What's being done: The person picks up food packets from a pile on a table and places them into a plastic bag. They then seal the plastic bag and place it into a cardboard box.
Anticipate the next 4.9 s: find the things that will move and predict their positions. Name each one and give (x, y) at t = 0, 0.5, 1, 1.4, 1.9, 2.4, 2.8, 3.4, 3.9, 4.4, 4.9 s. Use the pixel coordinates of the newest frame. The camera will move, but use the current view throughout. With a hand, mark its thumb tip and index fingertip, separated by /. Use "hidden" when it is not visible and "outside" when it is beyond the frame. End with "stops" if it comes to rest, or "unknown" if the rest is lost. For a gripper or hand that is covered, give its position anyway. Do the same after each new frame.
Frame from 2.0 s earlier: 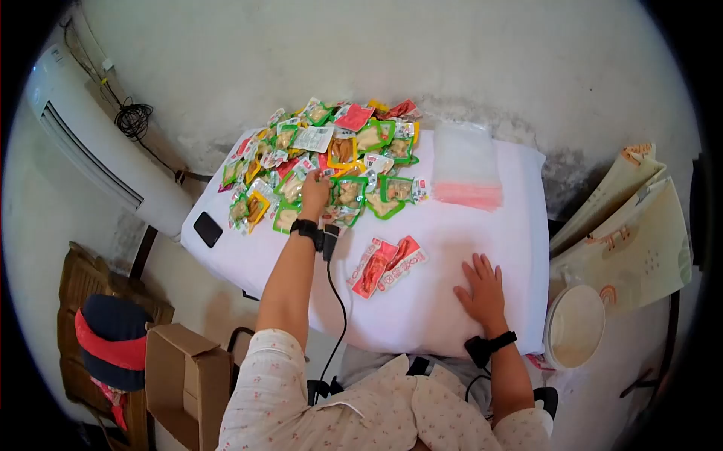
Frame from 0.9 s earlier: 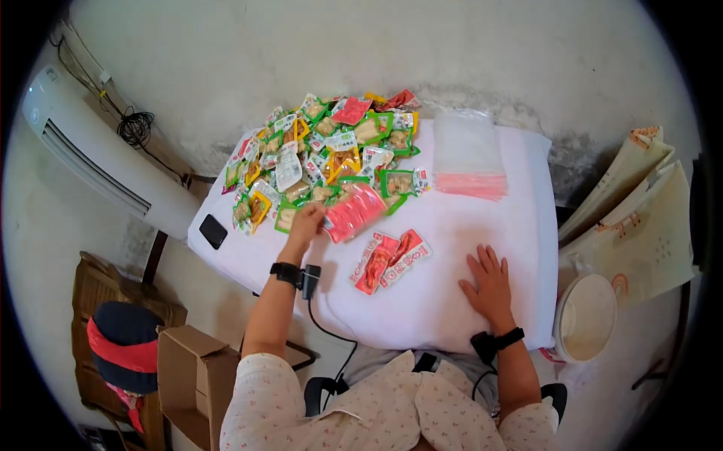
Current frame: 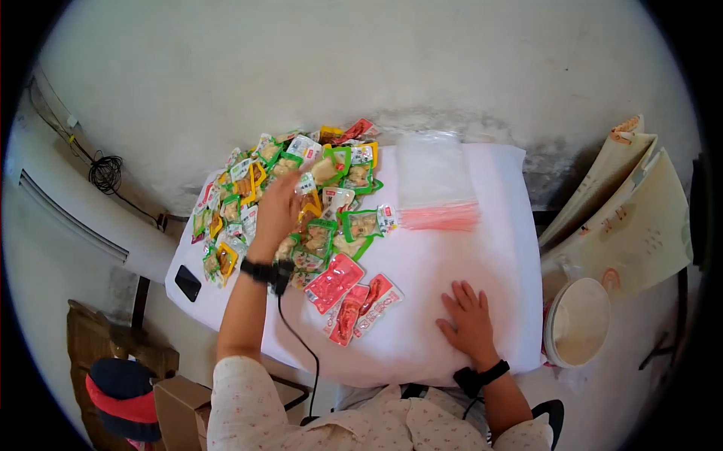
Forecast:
clear zip bag: (436, 182) (436, 182) (436, 182) (436, 182) (436, 182) (436, 182) (430, 181) (431, 185) (413, 275) (433, 304) (474, 325)
red snack packet: (357, 130) (357, 130) (364, 137) (317, 191) (329, 269) stops
left hand: (295, 192)/(299, 171) (348, 159)/(346, 148) (359, 130)/(357, 128) (288, 204)/(292, 201) (371, 341)/(363, 310) (377, 328)/(370, 297) (375, 329)/(368, 305) (373, 326)/(365, 304) (373, 322)/(364, 299) (424, 350)/(420, 340) (433, 351)/(451, 353)
right hand: (440, 320)/(447, 296) (441, 320)/(447, 297) (441, 319)/(447, 296) (442, 321)/(446, 297) (447, 309)/(449, 294) (452, 197)/(453, 194) (452, 191)/(452, 188) (458, 178)/(459, 174) (450, 320)/(452, 319) (449, 341)/(455, 338) (508, 339)/(510, 339)

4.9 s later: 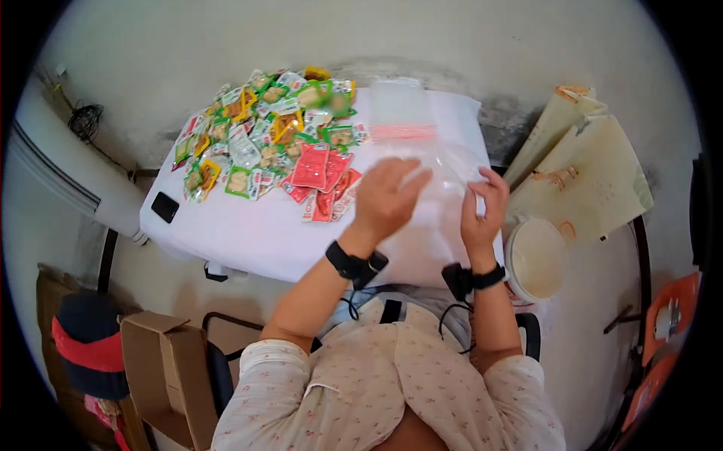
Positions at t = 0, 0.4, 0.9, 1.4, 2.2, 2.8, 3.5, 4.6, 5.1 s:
clear zip bag: (441, 180) (413, 186) (416, 184) (413, 187) (426, 190) (425, 192) (417, 194) stops
red snack packet: (311, 165) (311, 165) (310, 160) (368, 166) (444, 256) (452, 239) (440, 208) (435, 198) (431, 187)
left hand: (411, 180)/(427, 171) (393, 222)/(400, 214) (402, 233)/(402, 221) (401, 228)/(399, 225) (413, 216)/(413, 215) (411, 224)/(412, 222) (411, 235)/(413, 231) (426, 254)/(430, 234) (433, 240)/(433, 217)
right hand: (471, 187)/(472, 182) (445, 220)/(448, 212) (298, 184)/(302, 169) (397, 155)/(388, 153) (465, 274)/(463, 264) (464, 260)/(461, 249) (448, 230)/(457, 221) (441, 224)/(450, 219) (442, 219)/(450, 203)

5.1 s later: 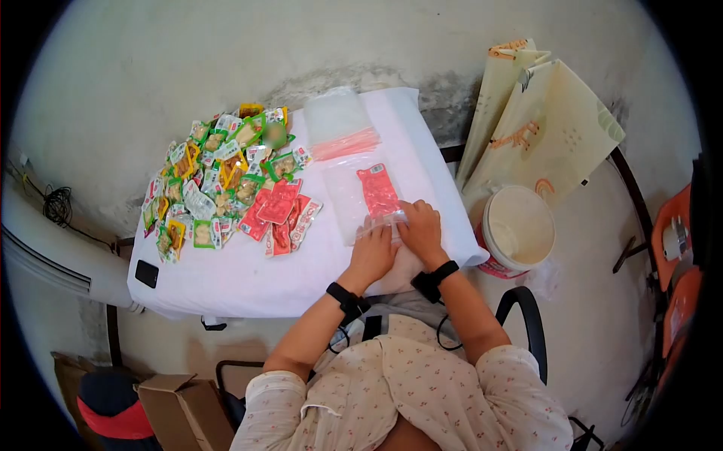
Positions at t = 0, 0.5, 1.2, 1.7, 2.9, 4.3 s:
red snack packet: (378, 191) (380, 182) (380, 172) stops
red snack packet: (280, 201) (280, 201) (280, 201) (280, 201) (370, 269) (358, 227)
left hand: (395, 243)/(388, 220) (398, 228)/(388, 202) (394, 216)/(379, 193) (303, 225)/(299, 214) (343, 275)/(349, 269) (341, 242)/(340, 241)
right hand: (399, 219)/(402, 201) (403, 216)/(397, 204) (403, 217)/(397, 206) (400, 218)/(401, 202) (395, 224)/(392, 218) (379, 253)/(375, 249)

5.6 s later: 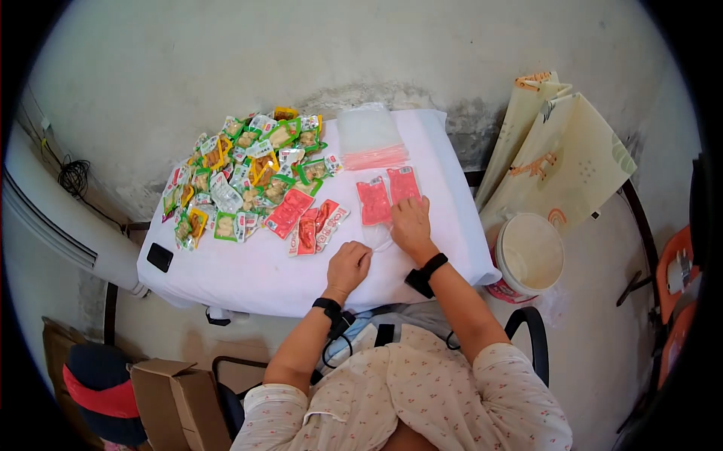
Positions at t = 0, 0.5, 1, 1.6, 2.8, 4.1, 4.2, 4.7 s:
clear zip bag: (390, 207) (390, 208) (392, 209) (397, 207) (404, 214) (403, 206) stops
red and white snack packet: (304, 232) (304, 232) (304, 232) (298, 232) (466, 240) (431, 241) (426, 230) (412, 209)
left hand: (368, 252)/(367, 252) (368, 252)/(367, 252) (382, 249)/(378, 242) (385, 264)/(376, 242) (387, 250)/(387, 244) (415, 230)/(418, 221) (415, 231)/(419, 222) (415, 235)/(419, 227)
right hand: (395, 216)/(394, 212) (389, 212)/(392, 208) (410, 234)/(408, 232) (307, 246)/(298, 240) (488, 256)/(490, 244) (442, 249)/(443, 245) (435, 242)/(436, 238) (424, 227)/(427, 222)

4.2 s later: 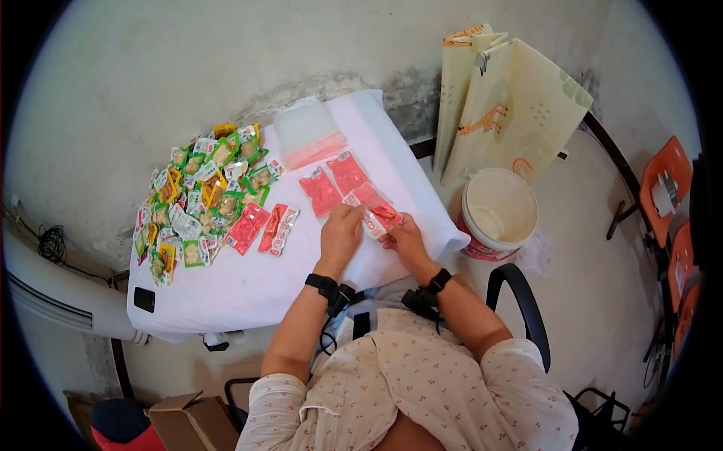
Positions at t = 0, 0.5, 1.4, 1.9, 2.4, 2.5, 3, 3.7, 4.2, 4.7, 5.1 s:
red and white snack packet: (374, 211) (358, 193) (343, 185) (341, 173) (342, 173) (341, 173) (346, 177) stops
red and white snack packet: (278, 229) (278, 229) (278, 229) (278, 229) (278, 229) (278, 229) (278, 227) (376, 252) (385, 239) (340, 206) (332, 197)
left hand: (361, 214)/(362, 205) (363, 218)/(365, 209) (347, 220)/(345, 215) (345, 217)/(342, 214) (342, 216)/(341, 214) (343, 218)/(341, 215) (281, 248)/(267, 235) (337, 262)/(328, 240) (335, 232)/(333, 230) stops
right hand: (386, 221)/(387, 216) (374, 208)/(377, 202) (356, 211)/(348, 194) (347, 196)/(343, 190) (349, 196)/(348, 195) (351, 196)/(347, 191) (369, 230)/(362, 221) (394, 241)/(388, 242) (398, 234)/(392, 233) (350, 218)/(343, 210) (343, 219)/(340, 215)

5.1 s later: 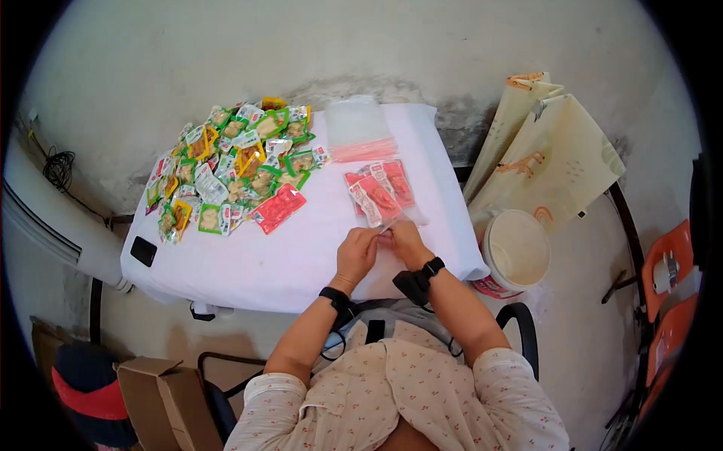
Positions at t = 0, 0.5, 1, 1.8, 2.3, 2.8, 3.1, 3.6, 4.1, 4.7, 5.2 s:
clear zip bag: (383, 196) (381, 195) (383, 199) (390, 200) (391, 202) (386, 242) (384, 258) (385, 249) (385, 249) (391, 237) (387, 193)
red and white snack packet: (391, 182) (391, 182) (391, 182) (391, 182) (391, 182) (395, 217) (398, 243) (400, 244) (399, 247) (401, 235) (404, 196)
red and white snack packet: (374, 200) (367, 187) (367, 187) (367, 187) (367, 187) (364, 223) (362, 250) (363, 252) (363, 251) (365, 238) (369, 200)
left hand: (375, 236)/(377, 230) (373, 235)/(375, 227) (366, 235)/(367, 227) (362, 255)/(368, 230) (358, 244)/(361, 239) (336, 228)/(341, 224) (327, 230)/(335, 227) (322, 214)/(328, 210) (323, 206)/(329, 204) (328, 190)/(332, 189) (336, 151)/(340, 151)
right hand: (379, 224)/(376, 219) (371, 205)/(369, 209) (404, 232)/(408, 223) (430, 234)/(423, 226) (430, 233)/(428, 231) (437, 226)/(435, 222) (438, 219)/(435, 215) (436, 197)/(432, 196) (438, 195)/(433, 196) (445, 183)/(440, 184) (442, 151)/(441, 152)

